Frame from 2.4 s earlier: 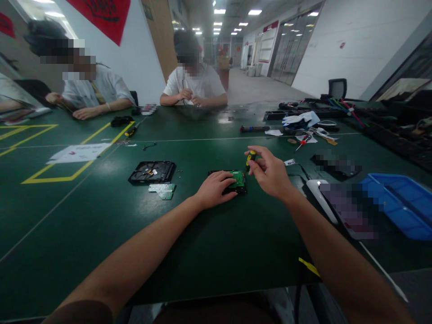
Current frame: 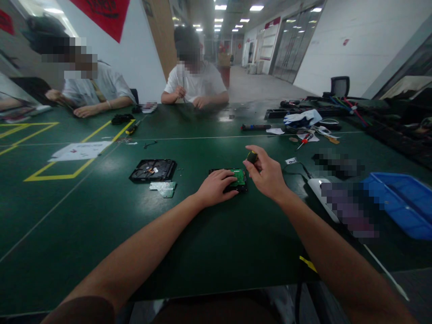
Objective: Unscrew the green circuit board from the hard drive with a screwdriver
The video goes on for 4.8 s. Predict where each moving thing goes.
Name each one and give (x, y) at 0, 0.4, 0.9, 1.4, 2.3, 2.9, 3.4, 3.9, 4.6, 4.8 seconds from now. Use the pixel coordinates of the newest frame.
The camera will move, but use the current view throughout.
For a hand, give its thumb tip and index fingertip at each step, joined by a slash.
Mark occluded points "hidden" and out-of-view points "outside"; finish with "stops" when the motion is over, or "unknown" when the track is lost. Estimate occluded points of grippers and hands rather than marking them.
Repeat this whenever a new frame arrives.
black and yellow screwdriver: (252, 158) (252, 159) (251, 160) (253, 159) (254, 158) (273, 158) (261, 171) (261, 173) (259, 170) (258, 170)
left hand: (237, 193)/(238, 181) (236, 193)/(238, 180) (237, 192)/(238, 181) (236, 193)/(237, 181) (236, 193)/(237, 181) (236, 193)/(238, 180) (237, 196)/(229, 168) (227, 190)/(222, 163) (236, 205)/(238, 186) (236, 200)/(240, 189)
right hand: (246, 163)/(246, 148) (246, 163)/(246, 149) (251, 165)/(245, 148) (249, 163)/(248, 145) (251, 162)/(249, 146) (269, 149)/(270, 144) (251, 174)/(247, 164) (254, 182)/(246, 175) (254, 170)/(253, 167) (254, 170)/(253, 169)

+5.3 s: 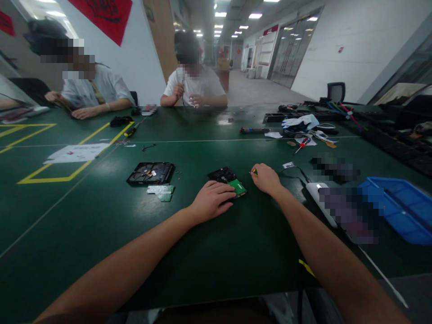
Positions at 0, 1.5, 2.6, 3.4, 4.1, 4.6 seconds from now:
black and yellow screwdriver: (257, 174) (253, 180) (244, 185) (243, 188) (249, 185) (248, 187)
hard drive with green circuit board: (227, 183) (230, 183) (235, 184) stops
right hand: (253, 172)/(253, 172) (245, 182)/(246, 184) (241, 185)/(240, 185) (242, 188)/(240, 187) (245, 184)/(242, 183) (243, 187)/(239, 186)

